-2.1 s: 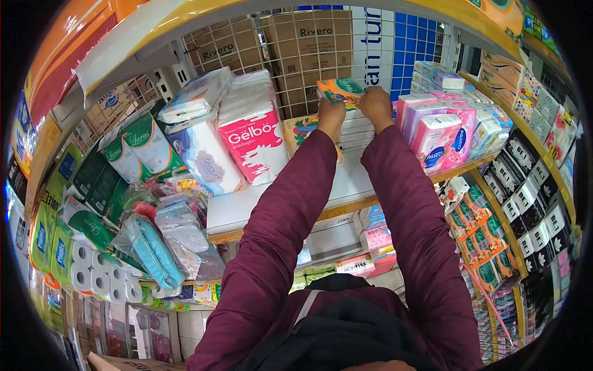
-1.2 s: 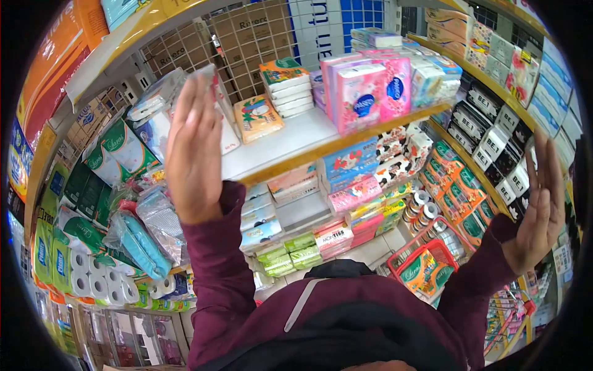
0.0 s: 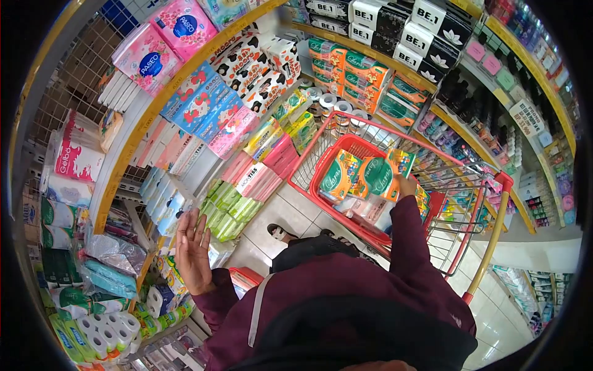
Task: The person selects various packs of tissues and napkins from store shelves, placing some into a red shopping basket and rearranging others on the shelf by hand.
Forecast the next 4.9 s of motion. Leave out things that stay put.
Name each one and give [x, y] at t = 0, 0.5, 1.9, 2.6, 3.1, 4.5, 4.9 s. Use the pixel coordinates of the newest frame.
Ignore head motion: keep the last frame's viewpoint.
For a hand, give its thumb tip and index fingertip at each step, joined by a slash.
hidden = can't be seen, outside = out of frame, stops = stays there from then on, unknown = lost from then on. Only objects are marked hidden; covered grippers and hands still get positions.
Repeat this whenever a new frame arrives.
bunch of orange and green Laras tissue packs: [385, 174] [364, 175] [96, 137] [100, 95] [105, 93] [113, 89] [112, 88]
left hand: [183, 237]/[186, 213] [227, 196]/[234, 181] [114, 152]/[98, 136] [118, 139]/[109, 129] [117, 112]/[107, 111] [107, 99]/[89, 103] [108, 98]/[88, 103]
right hand: [394, 175]/[395, 176] [364, 175]/[367, 174] [111, 130]/[95, 87] [100, 84]/[84, 84] [98, 80]/[86, 79] [360, 166]/[362, 161] [330, 185]/[335, 190]

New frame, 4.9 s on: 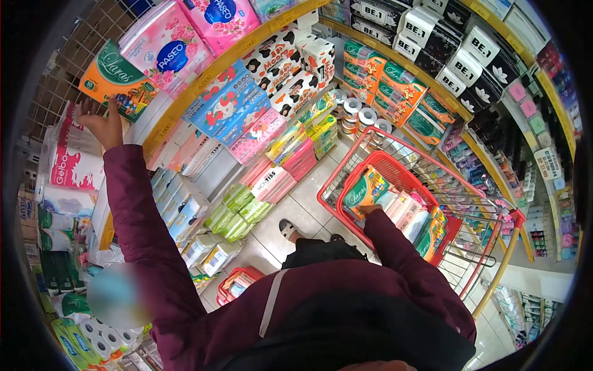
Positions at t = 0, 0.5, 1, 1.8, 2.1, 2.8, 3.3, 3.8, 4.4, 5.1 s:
bunch of orange and green Laras tissue packs: [118, 82] [116, 83] [87, 100] hidden hidden hidden hidden hidden hidden hidden
orange and green Laras tissue pack: [366, 192] [409, 122] [86, 102] [108, 93] [117, 84] [119, 85] [117, 87] [118, 84] [87, 82] hidden
orange and green Laras tissue pack: [430, 233] [430, 233] hidden hidden hidden [425, 235] [419, 229] [407, 135] [118, 51] [125, 93]
left hand: [113, 94]/[87, 100] [110, 95]/[102, 89] [74, 122]/[90, 95] [117, 100]/[83, 96] [116, 97]/[85, 96] [112, 95]/[82, 101] [112, 97]/[87, 99] [113, 97]/[87, 100] [70, 126]/[76, 101] [90, 110]/[77, 101]
right hand: [356, 202]/[360, 208] [435, 139]/[438, 121] [66, 82]/[57, 94] [76, 75]/[59, 72] [284, 26]/outside [429, 238]/[439, 239] [422, 227]/[431, 230] [428, 145]/[431, 123] [81, 126]/[81, 131] [94, 97]/[72, 99]

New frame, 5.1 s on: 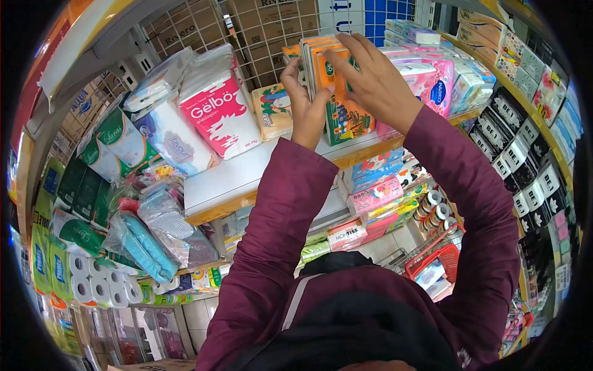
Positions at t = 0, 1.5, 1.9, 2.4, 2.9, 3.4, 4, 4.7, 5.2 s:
orange and green Laras tissue pack: [345, 97] [345, 93] [349, 94] [354, 87] [329, 80] hidden hidden hidden hidden
orange and green Laras tissue pack: hidden [462, 318] [462, 316] [536, 197] [373, 88] [352, 100] [352, 99] [346, 95] [346, 95]
left hand: [329, 86]/[301, 58] [340, 97]/[329, 66] [343, 99]/[332, 67] [341, 98]/[334, 74] [296, 80]/[327, 70] [344, 91]/[306, 66] [347, 113]/[314, 98] [330, 141]/[305, 100] [342, 187]/[329, 155]
right hand: [347, 81]/[332, 57] [456, 318]/[460, 331] [455, 324]/[458, 330] [557, 219]/[567, 204] [389, 59]/[381, 42] [360, 58]/[349, 46] [368, 61]/[358, 48] [543, 226]/[558, 199] [446, 314]/[455, 309]

